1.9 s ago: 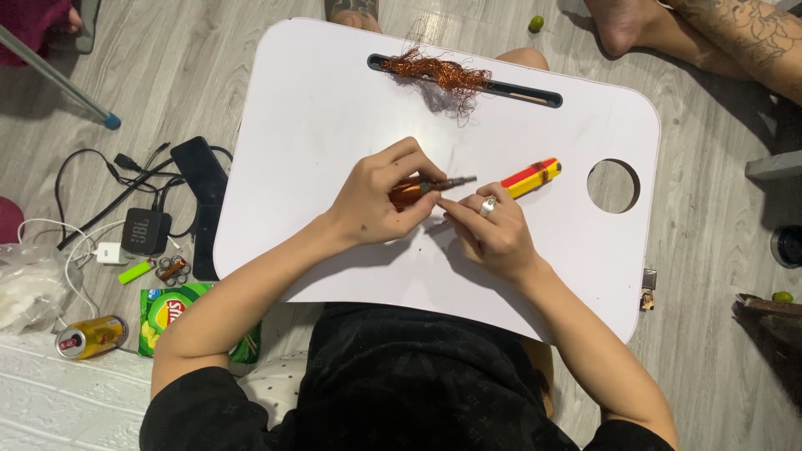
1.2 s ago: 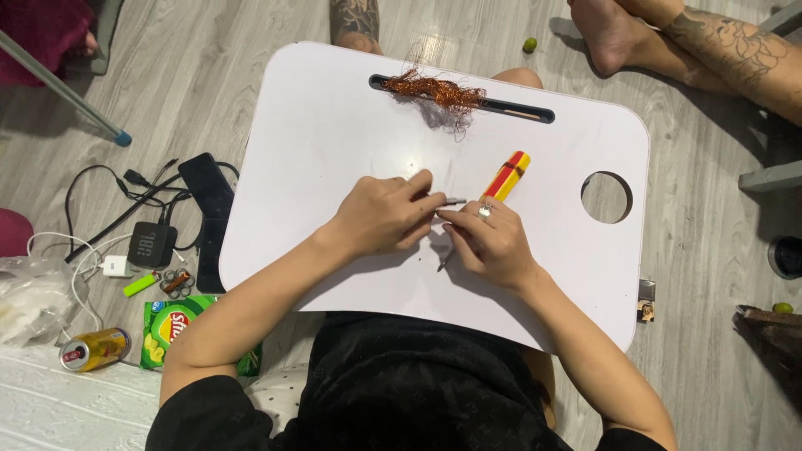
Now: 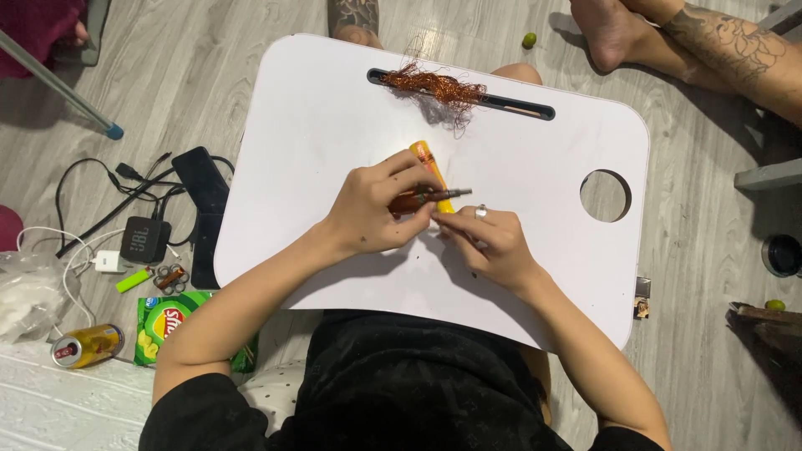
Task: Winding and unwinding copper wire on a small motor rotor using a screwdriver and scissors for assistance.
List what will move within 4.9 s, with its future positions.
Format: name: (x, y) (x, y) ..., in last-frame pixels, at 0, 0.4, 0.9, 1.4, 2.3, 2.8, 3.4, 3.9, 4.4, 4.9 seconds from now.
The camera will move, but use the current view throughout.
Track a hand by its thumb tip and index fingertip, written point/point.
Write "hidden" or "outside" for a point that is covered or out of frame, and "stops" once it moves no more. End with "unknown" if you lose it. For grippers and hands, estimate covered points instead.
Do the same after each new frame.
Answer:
small copper-wound motor rotor: (424, 197) (426, 228) (422, 230) (437, 226) (419, 225) (433, 251) (428, 236) (430, 226) (431, 225) (432, 245)
yellow and red screwdriver: (441, 198) (456, 215) (441, 219) (448, 232) (447, 211) (451, 227) (443, 224) (436, 221) (442, 248) (448, 274)
left hand: (434, 205)/(443, 190) (424, 237)/(445, 207) (433, 244)/(449, 221) (428, 230)/(437, 218) (439, 239)/(445, 230) (433, 263)/(452, 213) (446, 252)/(458, 231) (426, 236)/(452, 199) (449, 236)/(456, 216) (427, 257)/(451, 225)
right hand: (448, 226)/(438, 220) (446, 224)/(465, 228) (451, 225)/(456, 223) (443, 244)/(473, 253) (458, 207)/(453, 204) (463, 215)/(463, 222) (454, 224)/(449, 222) (452, 217)/(450, 226) (455, 225)/(451, 230) (449, 234)/(471, 241)

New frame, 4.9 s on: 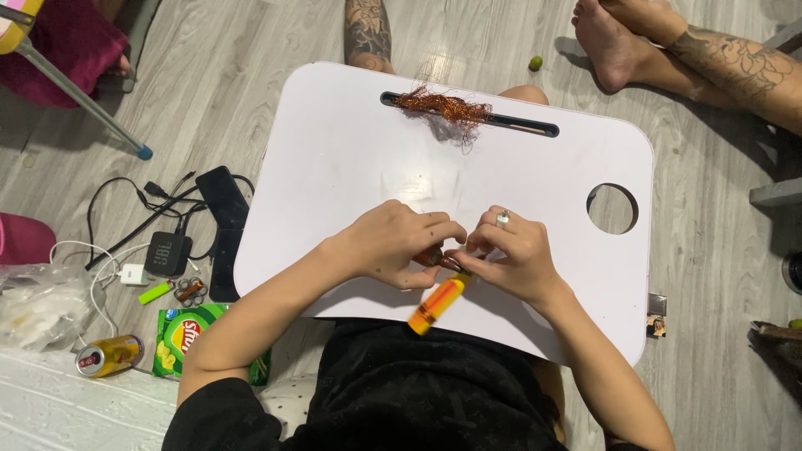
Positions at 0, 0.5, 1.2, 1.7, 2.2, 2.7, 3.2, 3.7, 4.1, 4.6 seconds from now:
small copper-wound motor rotor: (439, 257) (432, 213) (436, 215) (438, 231) (428, 220) (430, 254) (425, 234) (430, 209) (429, 209) (430, 247)
yellow and red screwdriver: (454, 286) (464, 291) (464, 291) (455, 280) (491, 295) (487, 284) (486, 284) (496, 292) (544, 280) (539, 259)
left hand: (434, 269)/(456, 237) (443, 219)/(443, 202) (436, 221)/(437, 213) (444, 237)/(451, 223) (428, 228)/(434, 202) (440, 266)/(449, 240) (426, 241)/(440, 212) (442, 215)/(433, 199) (437, 213)/(433, 194) (435, 254)/(443, 226)
right hand: (455, 246)/(476, 253) (460, 239)/(452, 232) (457, 240)/(454, 238) (456, 235)/(452, 233) (459, 230)/(457, 224) (454, 232)/(457, 232) (454, 229)/(457, 233) (450, 232)/(451, 231) (450, 235)/(441, 233) (448, 237)/(465, 242)

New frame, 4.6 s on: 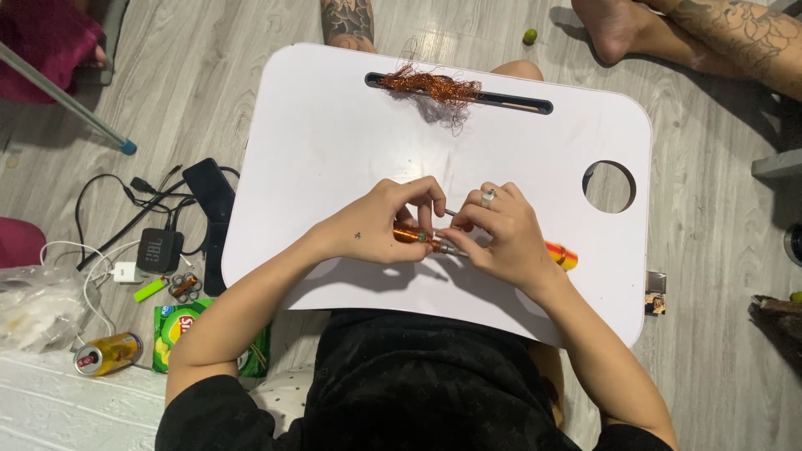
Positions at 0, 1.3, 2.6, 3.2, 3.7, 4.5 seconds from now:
small copper-wound motor rotor: (421, 237) (418, 231) (420, 227) (435, 225) stops
yellow and red screwdriver: (533, 246) (513, 187) (467, 180) stops

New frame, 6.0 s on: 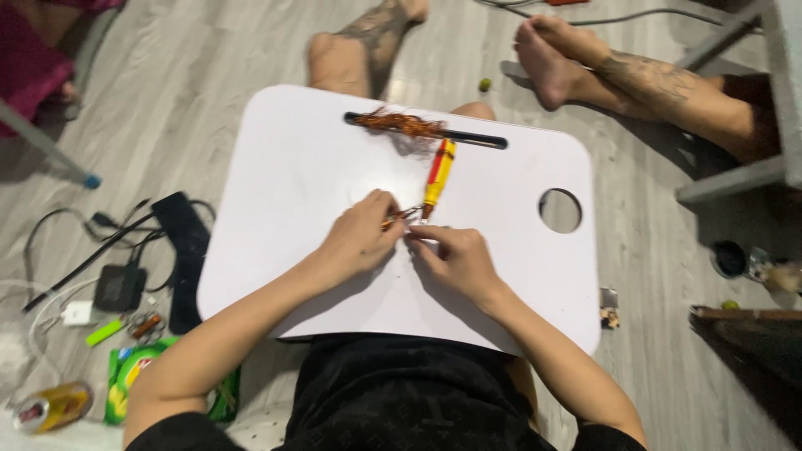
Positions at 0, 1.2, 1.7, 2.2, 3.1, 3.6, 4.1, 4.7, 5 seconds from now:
small copper-wound motor rotor: (395, 219) (401, 221) (409, 221) (400, 252) (402, 233) (397, 250) (394, 221) (397, 240) (390, 222)
yellow and red screwdriver: (431, 198) (433, 197) (431, 209) (441, 200) (421, 208) (448, 207) (425, 208) stops
left hand: (402, 223)/(391, 218) (414, 232)/(412, 213) (406, 220)/(421, 211) (406, 257)/(418, 233) (411, 234)/(426, 229) (405, 253)/(419, 232) (403, 228)/(409, 213) (418, 249)/(419, 234) (404, 227)/(404, 214)
right hand: (418, 243)/(412, 228) (414, 245)/(417, 233) (420, 242)/(413, 240) (421, 240)/(433, 239) (423, 242)/(411, 236) (425, 238)/(438, 242) (414, 249)/(411, 241) stops

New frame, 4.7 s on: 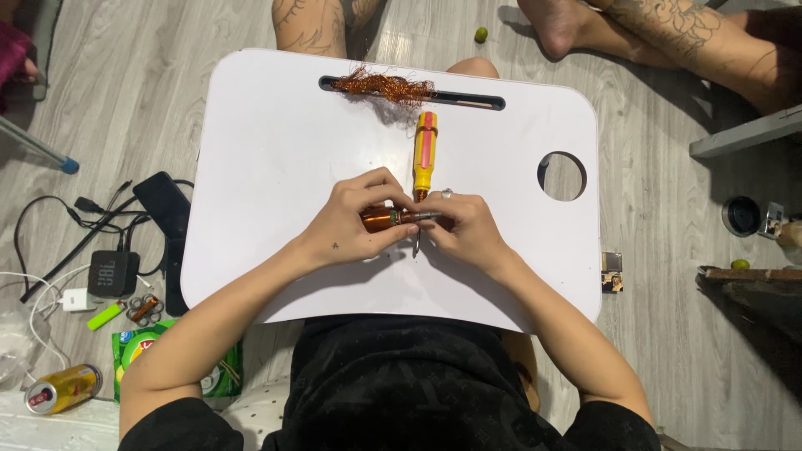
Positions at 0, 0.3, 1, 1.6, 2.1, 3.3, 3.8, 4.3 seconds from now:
small copper-wound motor rotor: (392, 218) (384, 199) (389, 196) (401, 240) (383, 209) (390, 223) (384, 205) (394, 233)
yellow and red screwdriver: (422, 182) (427, 183) (418, 198) (417, 195) (415, 193) (357, 191) (394, 221) (401, 249)
left hand: (414, 226)/(415, 210) (400, 203)/(399, 189) (406, 202)/(402, 186) (406, 252)/(415, 218) (398, 214)/(405, 200) (400, 231)/(396, 216) (396, 229)/(397, 190) (389, 245)/(410, 209)
right hand: (411, 219)/(409, 211) (414, 217)/(412, 215) (411, 235)/(406, 237) (425, 211)/(422, 210) (417, 226)/(405, 222) (408, 238)/(414, 234) (419, 223)/(406, 219) (413, 220)/(434, 219)

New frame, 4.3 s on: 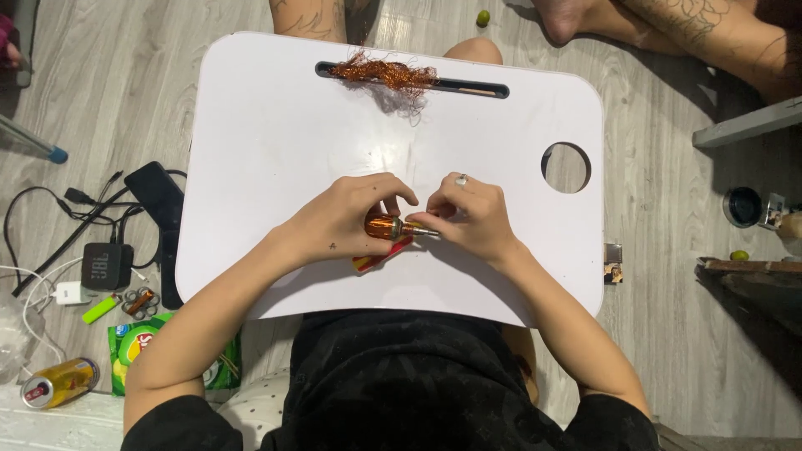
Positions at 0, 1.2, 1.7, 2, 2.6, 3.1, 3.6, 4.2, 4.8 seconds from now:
small copper-wound motor rotor: (393, 228) (397, 226) (390, 208) (399, 229) (393, 198) (401, 230) (407, 195) (407, 184) (423, 210)
yellow and red screwdriver: (401, 244) (446, 254) (458, 254) (474, 247) (444, 247) (456, 235) (455, 216) (445, 177) (470, 205)
left hand: (388, 240)/(410, 203) (383, 233)/(412, 201) (400, 214)/(400, 198) (390, 232)/(404, 215) (400, 205)/(393, 196) (400, 236)/(408, 224) (410, 199)/(410, 185) (413, 194)/(409, 168) (429, 221)/(435, 193)
right hand: (413, 214)/(435, 213) (413, 217)/(424, 215) (420, 215)/(415, 207) (420, 217)/(431, 222) (422, 215)/(412, 211) (422, 208)/(431, 210) (423, 201)/(428, 206) (429, 204)/(425, 203) (436, 189)/(448, 192)

